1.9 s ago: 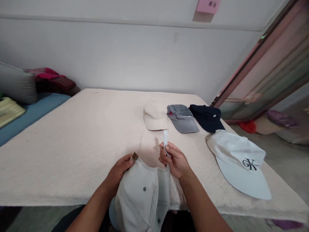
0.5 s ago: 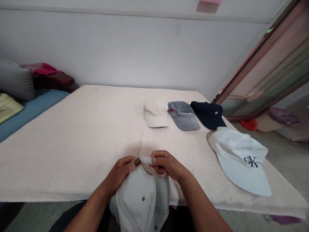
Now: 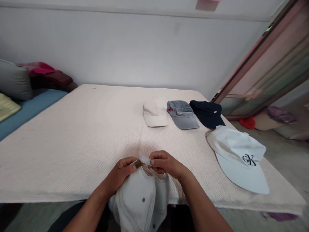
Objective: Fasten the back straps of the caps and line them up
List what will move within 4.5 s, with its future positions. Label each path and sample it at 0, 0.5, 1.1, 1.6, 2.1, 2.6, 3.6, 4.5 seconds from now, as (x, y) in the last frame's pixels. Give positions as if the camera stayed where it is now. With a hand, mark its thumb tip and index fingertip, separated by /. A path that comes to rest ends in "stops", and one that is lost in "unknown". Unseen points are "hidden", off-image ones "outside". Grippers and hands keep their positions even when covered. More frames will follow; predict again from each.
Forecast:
left hand: (138, 166)/(143, 163) (141, 167)/(145, 165) (139, 166)/(144, 166) (139, 166)/(143, 168) (141, 167)/(143, 170) (141, 168)/(142, 173) (143, 170)/(143, 176) (144, 168)/(144, 176)
right hand: (150, 164)/(151, 167) (148, 163)/(149, 168) (149, 164)/(149, 169) (148, 165)/(149, 170) (148, 165)/(150, 171) (148, 167)/(149, 172) (147, 171)/(150, 175) (147, 171)/(144, 167)

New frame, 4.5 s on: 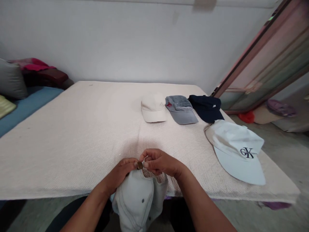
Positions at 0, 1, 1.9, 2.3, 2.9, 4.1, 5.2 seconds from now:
pale blue cap with polo logo: (140, 198) (139, 198) (140, 200) (139, 199) (139, 201) (143, 194) (159, 168)
left hand: (141, 163)/(142, 170) (139, 165)/(146, 162) (143, 166)/(148, 161) (137, 162)/(142, 161) (141, 166)/(140, 159) (141, 158)/(147, 164) (140, 137)/(145, 136)
right hand: (145, 166)/(141, 162) (146, 162)/(139, 158) (145, 160)/(140, 157) (146, 158)/(148, 163) (143, 161)/(147, 165) (142, 165)/(143, 163) (182, 153)/(178, 152)

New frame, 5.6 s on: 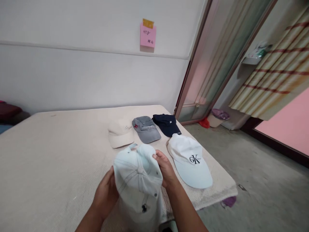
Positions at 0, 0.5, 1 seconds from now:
pale blue cap with polo logo: (138, 186) (144, 183) (144, 182)
left hand: (117, 166)/(127, 161) (125, 167)/(128, 168) (130, 183)/(130, 172)
right hand: (154, 155)/(153, 155) (158, 163)/(156, 160) (159, 159)/(157, 158)

